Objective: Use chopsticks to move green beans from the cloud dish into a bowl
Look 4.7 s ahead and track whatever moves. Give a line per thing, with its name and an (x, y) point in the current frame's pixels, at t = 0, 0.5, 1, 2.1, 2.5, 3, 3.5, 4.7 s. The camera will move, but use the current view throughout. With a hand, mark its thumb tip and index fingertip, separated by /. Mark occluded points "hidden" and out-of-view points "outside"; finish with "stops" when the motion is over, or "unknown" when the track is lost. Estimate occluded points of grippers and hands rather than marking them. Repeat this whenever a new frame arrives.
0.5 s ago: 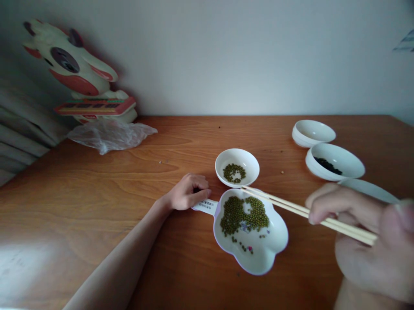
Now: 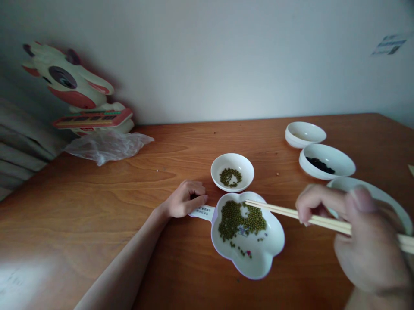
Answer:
pair of wooden chopsticks: (317, 220) (304, 226) (304, 225) (299, 204) (311, 219) (304, 218) stops
right hand: (337, 192)/(305, 226) (290, 201)/(290, 229) (291, 201)/(288, 225) (353, 193)/(287, 208) (314, 193)/(302, 226) (302, 191)/(295, 224) stops

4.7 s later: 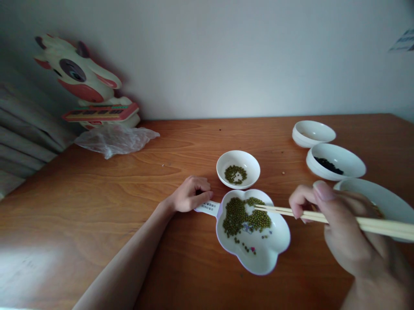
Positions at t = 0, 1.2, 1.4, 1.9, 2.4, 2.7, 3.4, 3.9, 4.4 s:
pair of wooden chopsticks: (314, 216) (318, 215) (323, 193) (321, 221) (312, 222) (309, 221) (322, 210) (313, 223) (306, 221)
right hand: (312, 189)/(303, 220) (349, 192)/(318, 224) outside/(336, 199) (321, 193)/(306, 227) (303, 193)/(297, 226) (299, 193)/(295, 227) (383, 185)/(315, 217) (315, 196)/(298, 227) (299, 192)/(293, 222)

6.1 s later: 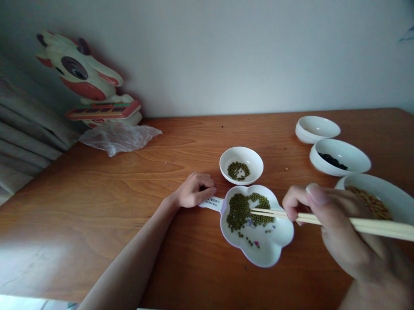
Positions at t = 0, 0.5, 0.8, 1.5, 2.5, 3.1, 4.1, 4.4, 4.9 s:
pair of wooden chopsticks: (312, 219) (308, 217) (319, 217) (318, 213) (307, 213) (323, 210) (322, 219) (311, 218) (307, 218)
right hand: (307, 193)/(299, 220) (296, 193)/(294, 220) (326, 187)/(309, 223) (318, 185)/(306, 218) (299, 186)/(293, 216) (350, 182)/(317, 219) (309, 198)/(301, 213) (297, 194)/(295, 219) (294, 192)/(291, 218)

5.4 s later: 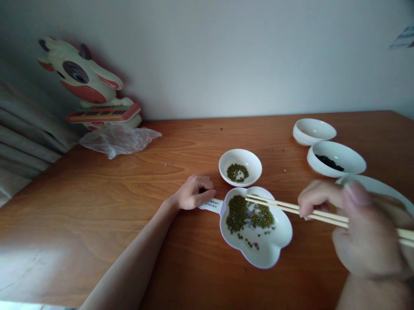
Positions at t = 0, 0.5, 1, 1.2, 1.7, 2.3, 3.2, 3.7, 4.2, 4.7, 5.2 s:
pair of wooden chopsticks: (314, 214) (317, 198) (312, 217) (308, 215) (304, 212) (304, 215) (304, 214) (304, 212) (303, 213) (303, 212) (310, 194)
right hand: (340, 187)/(305, 218) (398, 176)/(317, 199) (305, 194)/(291, 215) (299, 193)/(288, 216) (292, 189)/(285, 215) (297, 191)/(287, 217) (299, 191)/(283, 217) (300, 187)/(284, 214) (299, 186)/(282, 214) (298, 187)/(282, 213) (379, 179)/(296, 194)

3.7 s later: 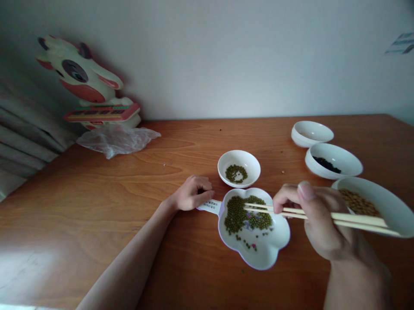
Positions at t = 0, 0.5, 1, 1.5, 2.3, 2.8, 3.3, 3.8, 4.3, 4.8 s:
pair of wooden chopsticks: (301, 214) (301, 215) (301, 214) (307, 196) (309, 213) stops
right hand: (297, 189)/(282, 215) (297, 188)/(280, 216) (296, 189)/(280, 215) (374, 182)/(294, 196) (308, 186)/(293, 218) (300, 182)/(285, 212) (304, 186)/(293, 216) (308, 184)/(292, 216) (304, 182)/(295, 217) (301, 186)/(292, 218)

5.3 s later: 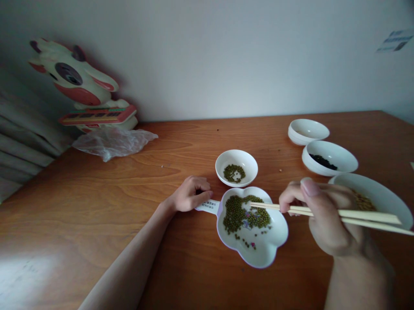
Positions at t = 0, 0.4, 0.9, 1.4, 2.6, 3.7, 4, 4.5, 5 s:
pair of wooden chopsticks: (307, 211) (302, 213) (300, 213) (302, 213) (318, 206) (306, 216) stops
right hand: (300, 185)/(291, 216) (292, 190)/(283, 216) (290, 190)/(280, 215) (292, 189)/(282, 216) (359, 180)/(307, 208) (294, 193)/(286, 219) stops

